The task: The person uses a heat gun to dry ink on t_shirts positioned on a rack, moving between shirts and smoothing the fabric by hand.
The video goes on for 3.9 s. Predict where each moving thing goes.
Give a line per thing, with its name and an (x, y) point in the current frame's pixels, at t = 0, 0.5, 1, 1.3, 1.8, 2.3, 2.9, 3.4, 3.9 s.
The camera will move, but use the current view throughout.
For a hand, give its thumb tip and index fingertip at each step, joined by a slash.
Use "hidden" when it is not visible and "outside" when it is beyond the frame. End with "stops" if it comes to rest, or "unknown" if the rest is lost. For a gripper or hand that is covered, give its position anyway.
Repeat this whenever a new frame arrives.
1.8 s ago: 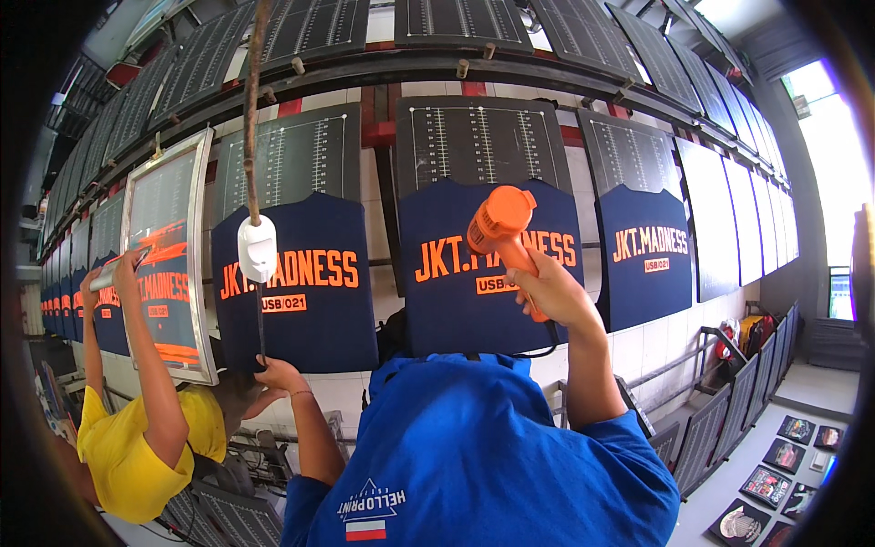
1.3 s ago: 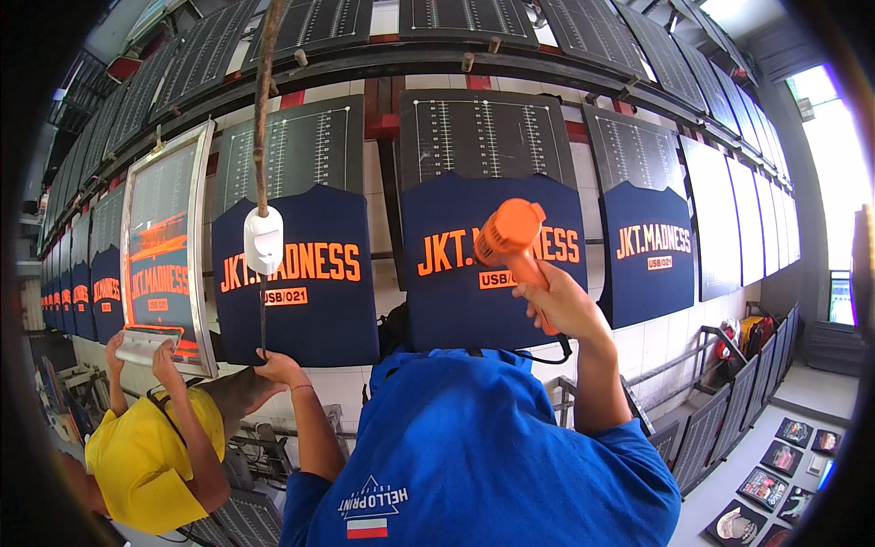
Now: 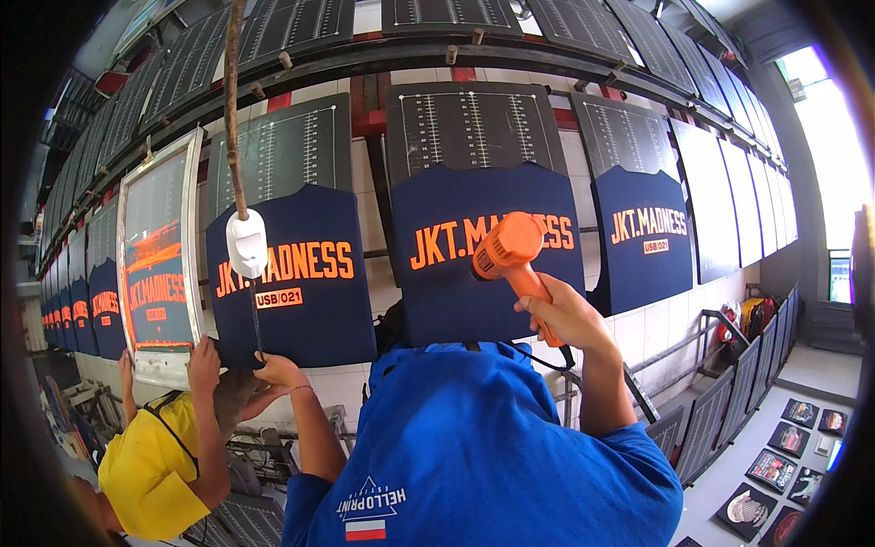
orange heat gun: (513, 256) (509, 264) (521, 258) (527, 258) (538, 256) (552, 253) (558, 255) (565, 253) (567, 260)
right hand: (521, 299)/(525, 297) (518, 310)/(520, 306) (527, 305)/(526, 298) (537, 304)/(534, 295) (543, 299)/(543, 294) (549, 295)/(548, 285) (558, 296)/(557, 290) (564, 291)/(561, 286) (569, 298)/(565, 293)

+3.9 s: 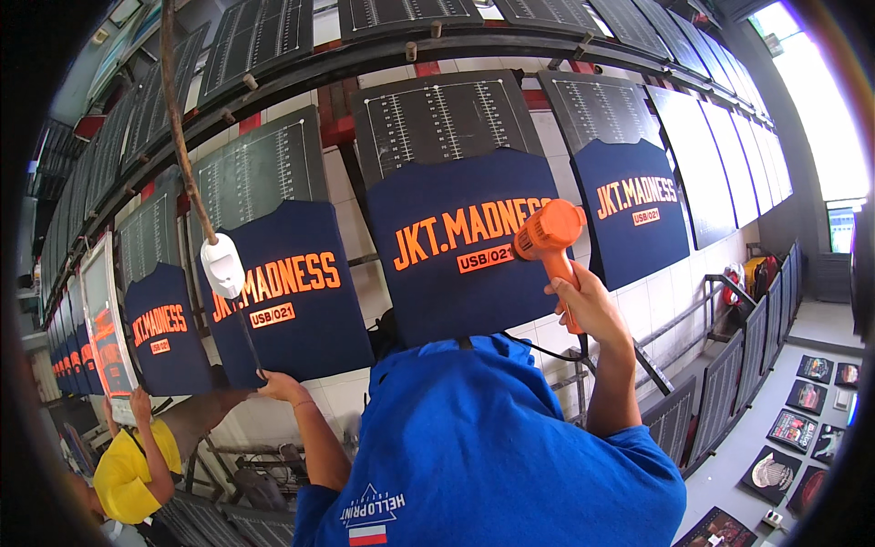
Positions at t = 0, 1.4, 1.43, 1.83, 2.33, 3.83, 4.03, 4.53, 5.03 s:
orange heat gun: (551, 242) (457, 237) (456, 237) (449, 217) (447, 207) (427, 252) (424, 244) (415, 215) (425, 211)
power cord with white plug and socket: (223, 267) (206, 196) (209, 194) (225, 189) (221, 181) (233, 179) (224, 179) (233, 183) (233, 179)
left hand: (257, 366)/(256, 379) (214, 332)/(220, 337) stops
right hand: (557, 281)/(554, 277) (459, 279)/(464, 281) (458, 279)/(464, 281) (449, 258)/(457, 259) (447, 248)/(455, 248) (440, 300)/(448, 297) (436, 293)/(444, 291) (428, 262)/(433, 260) (431, 259)/(439, 255)

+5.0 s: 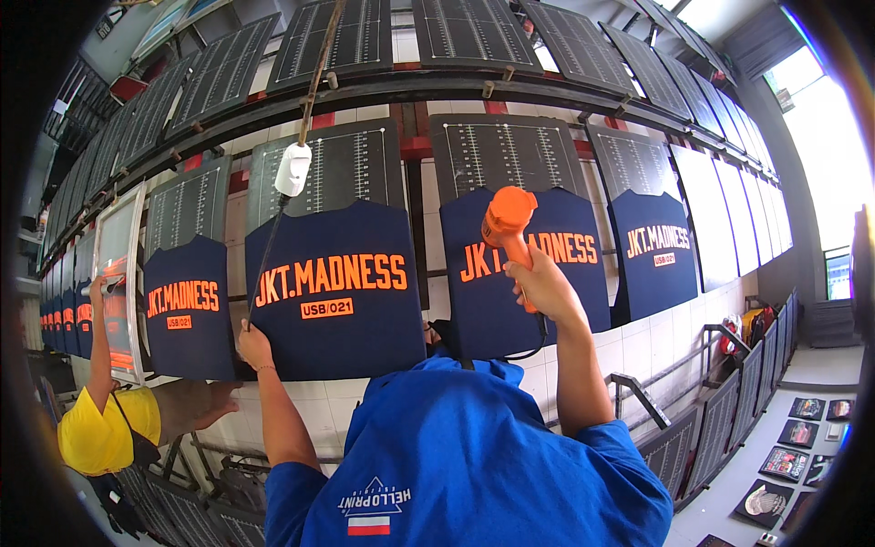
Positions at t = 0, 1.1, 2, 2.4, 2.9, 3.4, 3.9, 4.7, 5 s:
orange heat gun: (507, 228) (497, 255) (495, 265) (496, 220) (382, 242) (406, 243) (409, 247) (396, 242) (402, 256)
power cord with white plug and socket: (293, 171) (295, 171) (289, 181) (190, 299) (145, 293) (178, 269) (173, 240) stops
left hand: (244, 319)/(252, 330) (245, 316)/(252, 327) (249, 334)/(248, 339) (211, 385)/(216, 391) (176, 375)/(184, 382) (182, 375)/(197, 373) stops
right hand: (509, 269)/(512, 268) (504, 297)/(507, 296) (501, 306)/(505, 303) (491, 260)/(490, 260) (380, 289)/(381, 283) (409, 285)/(411, 301) (408, 292)/(411, 306) (397, 287)/(401, 301) (404, 303)/(407, 313)

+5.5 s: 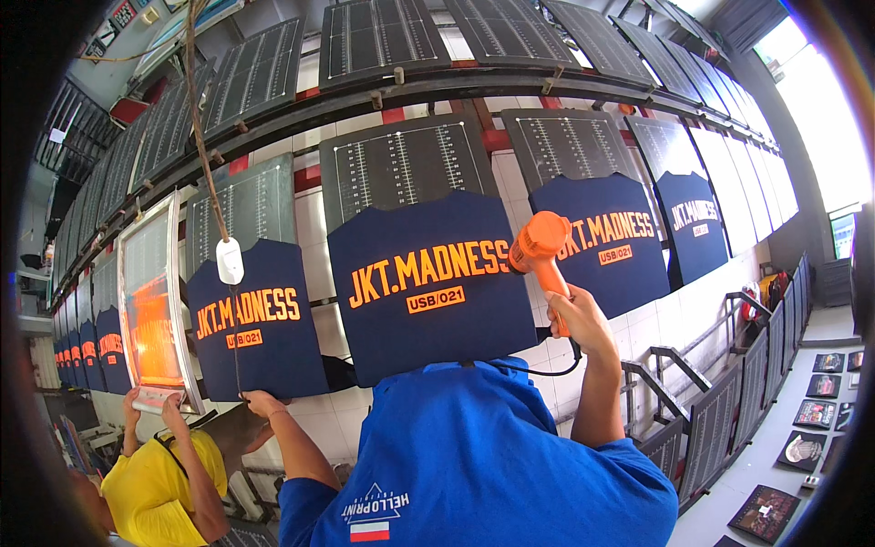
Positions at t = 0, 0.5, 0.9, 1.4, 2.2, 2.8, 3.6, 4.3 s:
orange heat gun: (541, 250) (536, 253) (520, 254) (520, 249) (509, 221) (497, 223) (497, 243) (497, 256)
right hand: (549, 292)/(547, 302) (545, 296)/(543, 304) (531, 299)/(530, 307) (530, 293)/(529, 300) (521, 261)/(519, 270) (509, 263)/(509, 272) (513, 285)/(514, 294) (513, 300)/(513, 308)

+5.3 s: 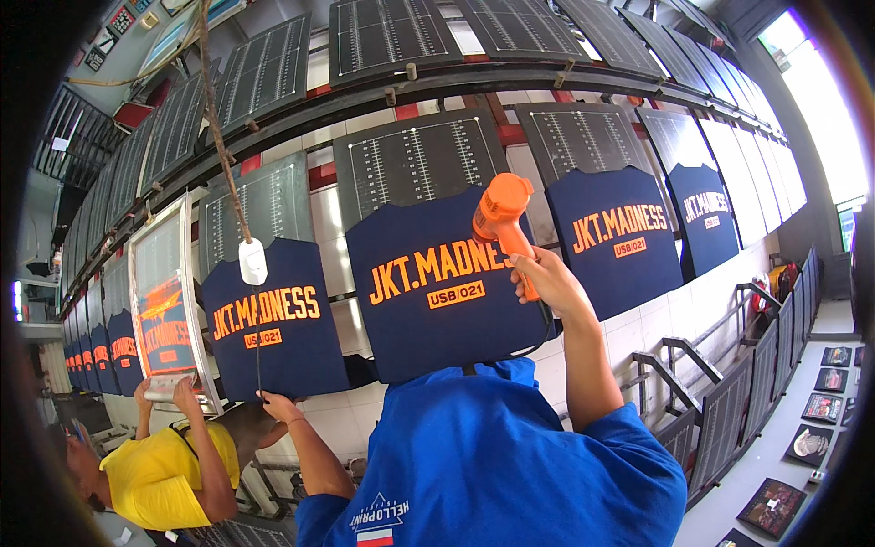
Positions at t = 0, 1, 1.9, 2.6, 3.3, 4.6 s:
orange heat gun: (503, 219) (486, 220) (499, 252) (482, 257) (468, 230) (463, 255)
power cord with white plug and socket: (253, 263) (222, 280) (230, 272) (223, 269) (230, 262) (225, 202)
left hand: (257, 389)/(272, 396) (242, 391)/(258, 384) (243, 394)/(260, 392) (243, 393)/(256, 383) (243, 391)/(259, 394) (242, 371)/(230, 371)
right hand: (514, 257)/(512, 265) (496, 258)/(496, 268) (510, 295)/(509, 301) (495, 301)/(495, 308) (482, 270)/(486, 279) (482, 297)/(484, 304)

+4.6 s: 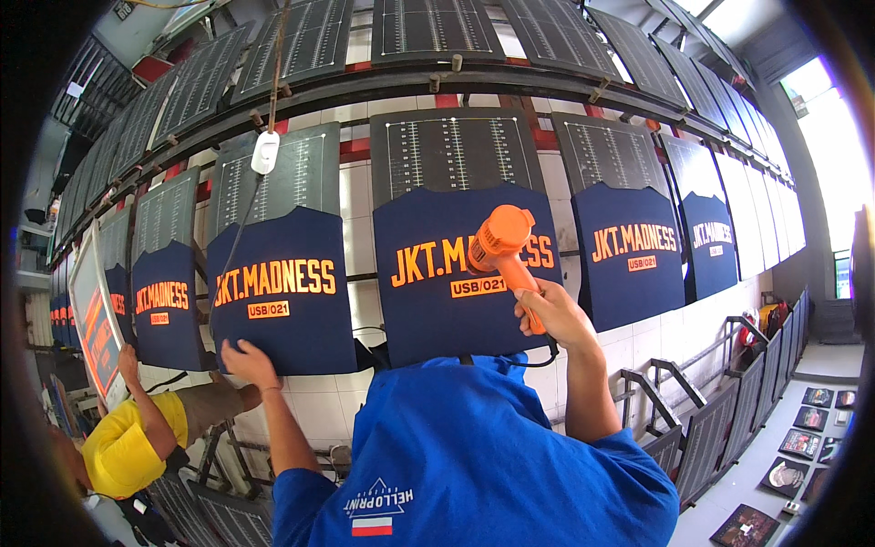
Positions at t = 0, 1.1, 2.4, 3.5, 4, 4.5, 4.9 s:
orange heat gun: (502, 248) (495, 226) (484, 246) (471, 233) (464, 227) (469, 252) (454, 253)
left hand: (240, 341)/(227, 340) (391, 299)/(395, 304) (387, 298)/(397, 311) stops
right hand: (516, 290)/(514, 298) (505, 268)/(507, 279) (504, 289)/(506, 296) (493, 274)/(496, 283) (484, 269)/(488, 277) (489, 297)/(491, 302) (480, 298)/(481, 303)

